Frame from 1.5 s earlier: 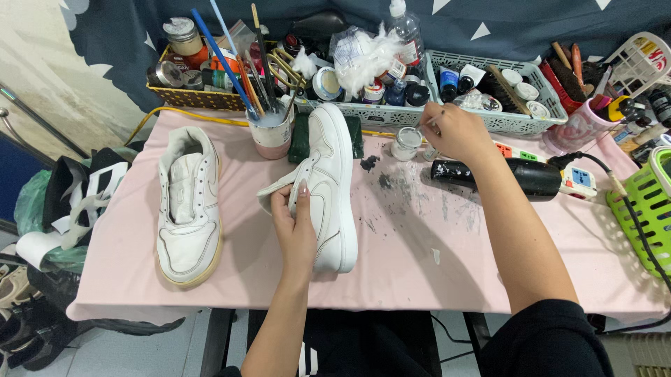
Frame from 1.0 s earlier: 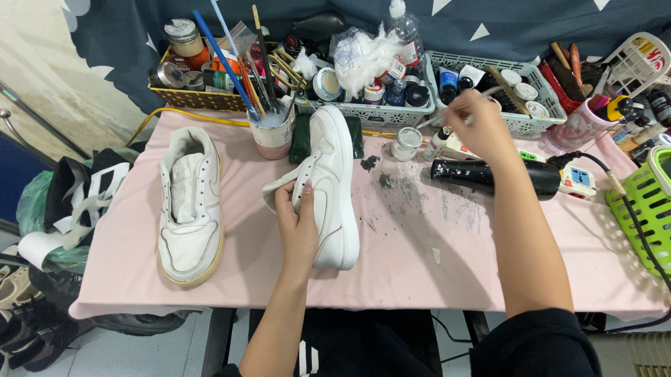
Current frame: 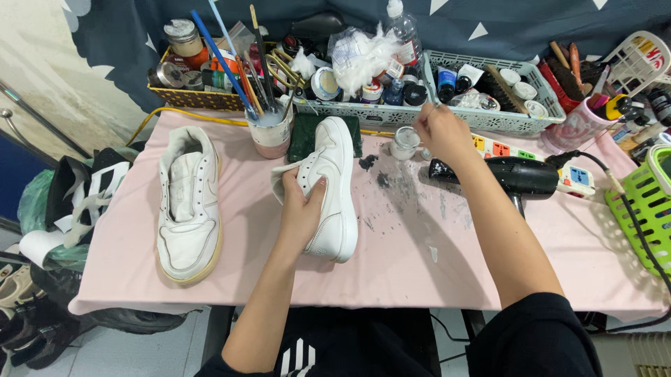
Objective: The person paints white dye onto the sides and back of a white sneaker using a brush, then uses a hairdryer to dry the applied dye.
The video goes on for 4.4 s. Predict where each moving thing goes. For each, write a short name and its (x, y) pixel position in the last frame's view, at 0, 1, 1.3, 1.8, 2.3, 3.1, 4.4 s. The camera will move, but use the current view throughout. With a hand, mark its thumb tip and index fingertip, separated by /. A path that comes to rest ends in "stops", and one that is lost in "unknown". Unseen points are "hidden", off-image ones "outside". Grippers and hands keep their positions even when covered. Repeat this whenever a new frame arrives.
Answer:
white sneaker with white sole edge: (330, 188) (327, 191) (318, 191) (310, 181) (294, 211) (306, 215) (300, 210)
thin clear-handled paintbrush: (431, 99) (470, 156) (494, 214) (480, 278) (473, 293) (455, 285) (459, 289)
left hand: (322, 178)/(306, 166) (335, 227)/(321, 213) (329, 223)/(326, 211) (322, 216)/(319, 195) (318, 227)/(292, 199) (321, 232)/(304, 203) (323, 236)/(305, 208)
right hand: (416, 125)/(423, 123) (486, 150)/(485, 150) (495, 210)/(495, 211) (472, 268)/(474, 271) (465, 282)/(474, 286) (438, 271)/(451, 272) (441, 273)/(454, 274)

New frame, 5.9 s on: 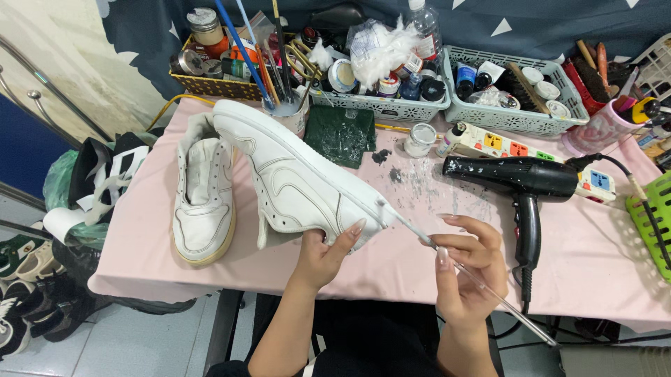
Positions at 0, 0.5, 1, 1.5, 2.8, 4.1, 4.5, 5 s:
white sneaker with white sole edge: (304, 178) (304, 175) (305, 171) (305, 169) (305, 186) (313, 195) (310, 195) (306, 195)
thin clear-handled paintbrush: (465, 272) (468, 274) (471, 279) (479, 281) (460, 273) (474, 266) stops
left hand: (357, 232)/(360, 221) (362, 236)/(363, 223) (365, 242)/(363, 220) (362, 240)/(358, 216) (346, 222)/(333, 196) (320, 222)/(299, 189) stops
right hand: (442, 253)/(453, 256) (446, 254)/(453, 258) (446, 251)/(452, 257) (452, 255)/(460, 259) (440, 254)/(448, 257) (471, 251)/(476, 258) stops

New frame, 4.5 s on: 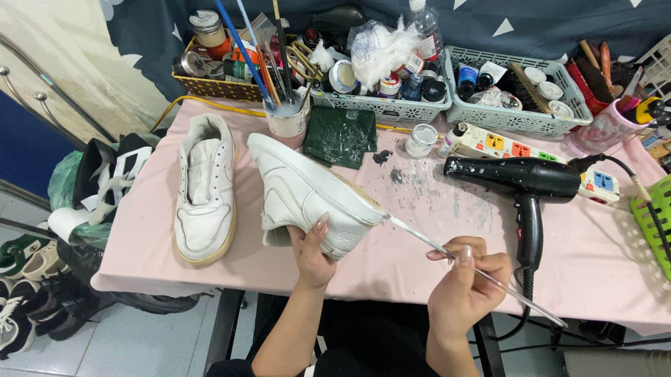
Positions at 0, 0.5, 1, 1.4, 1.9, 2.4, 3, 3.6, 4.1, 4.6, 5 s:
white sneaker with white sole edge: (310, 196) (306, 196) (308, 197) (310, 201) (316, 204) (326, 208) (326, 207) (319, 204) (334, 207) (344, 204) (355, 210)
thin clear-handled paintbrush: (474, 269) (473, 271) (471, 271) (463, 266) (458, 262) (460, 262) (478, 285) (472, 264) (471, 266) (470, 262) (456, 269)
left hand: (322, 226)/(299, 193) (321, 224)/(297, 192) (325, 220)/(302, 189) (322, 219)/(299, 189) (320, 217)/(297, 187) (311, 222)/(299, 190) (320, 222)/(301, 191) (314, 223)/(297, 194) (309, 221)/(313, 188) (303, 213)/(319, 188) (311, 213)/(327, 191)
right hand: (467, 249)/(472, 260) (467, 251)/(473, 260) (466, 253)/(470, 262) (455, 247)/(461, 257) (453, 246)/(459, 255) (455, 248)/(463, 255) (468, 260)/(479, 270) (463, 242)/(470, 252) (463, 247)/(471, 255) (459, 243)/(467, 253) (444, 250)/(454, 257)

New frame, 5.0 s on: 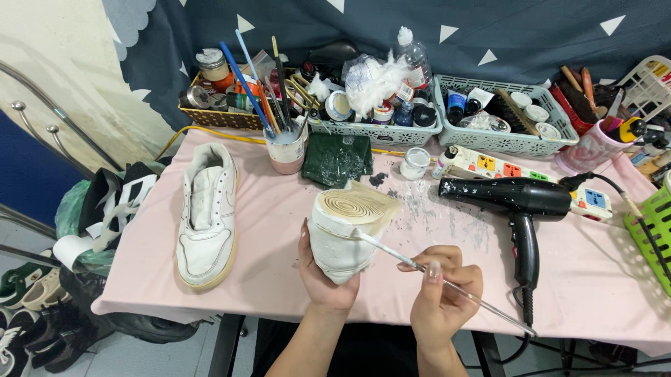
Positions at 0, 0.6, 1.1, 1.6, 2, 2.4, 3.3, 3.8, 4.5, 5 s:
white sneaker with white sole edge: (348, 228) (348, 228) (348, 225) (337, 221) (328, 220) (329, 222) (325, 223) (317, 222) (311, 222) (307, 222)
thin clear-handled paintbrush: (445, 283) (441, 303) (458, 295) (470, 309) (469, 300) (470, 304) (460, 285) (461, 282) (454, 282) (463, 301)
left hand: (305, 232)/(321, 210) (308, 231)/(322, 211) (307, 227)/(323, 205) (329, 246)/(324, 214) (326, 248)/(311, 216) (323, 245)/(313, 214) (312, 243)/(303, 212) (315, 245)/(301, 214) stops
right hand: (433, 265)/(442, 271) (427, 278)/(441, 287) (440, 266)/(450, 277) (465, 289)/(474, 302) (455, 275)/(468, 286) (455, 281)/(468, 291) (455, 267)/(460, 274) (456, 266)/(463, 273) (442, 263)/(449, 271) (450, 281)/(464, 287)

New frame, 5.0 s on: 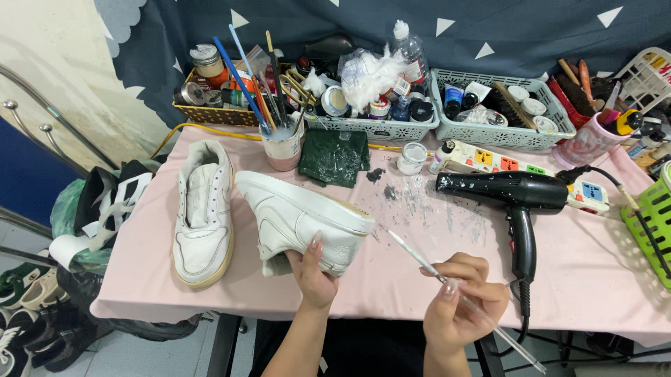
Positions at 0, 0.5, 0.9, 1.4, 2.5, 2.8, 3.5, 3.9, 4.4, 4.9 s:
white sneaker with white sole edge: (304, 220) (297, 216) (294, 217) (294, 215) (293, 214) (293, 214) (293, 214) (289, 214) (297, 220) (311, 219)
thin clear-handled paintbrush: (461, 296) (462, 295) (463, 286) (458, 290) (446, 296) (449, 291) (445, 283) (447, 245) (366, 182) (366, 182)
left hand: (317, 243)/(298, 216) (316, 240)/(297, 214) (317, 243)/(294, 216) (317, 244)/(292, 216) (314, 243)/(292, 215) (316, 246)/(293, 216) (314, 244)/(295, 216) (307, 241)/(285, 213) (272, 236)/(276, 208) (268, 229)/(282, 205)
right hand: (448, 277)/(462, 283) (439, 270)/(449, 277) (454, 272)/(461, 279) (441, 272)/(450, 276) (438, 283)/(450, 286) (436, 271)/(448, 275) (437, 271)/(447, 275) (418, 223)/(425, 222) (421, 198)/(431, 176) (507, 233)/(523, 236)

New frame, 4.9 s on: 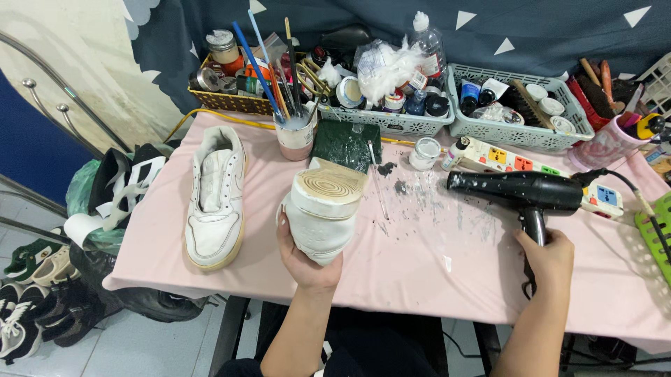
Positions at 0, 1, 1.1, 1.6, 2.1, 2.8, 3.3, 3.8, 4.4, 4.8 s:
white sneaker with white sole edge: (323, 209) (317, 191) (312, 191) (301, 188) (293, 187) (317, 203) (299, 204) (289, 201) (289, 202) (309, 208)
black hairdryer: (527, 193) (572, 240) (571, 245) (562, 246) (545, 248) (565, 255) (564, 258) (557, 256) (554, 259) (560, 262)
left hand: (281, 217)/(295, 195) (349, 220)/(345, 202) (350, 219)/(350, 207) (358, 222)/(360, 220) (359, 226)/(359, 219) (323, 227)/(304, 199) (327, 228)/(334, 212) (349, 238)/(344, 218) (350, 239)/(346, 221) (316, 235)/(316, 206)
right hand: (518, 235)/(535, 239) (529, 271)/(560, 262) (532, 274)/(561, 266) (525, 275)/(553, 266) (515, 280)/(541, 271) (519, 279)/(555, 271) (523, 281)/(554, 275) (517, 281)/(538, 276) (516, 287)/(533, 282) (514, 284)/(544, 277)

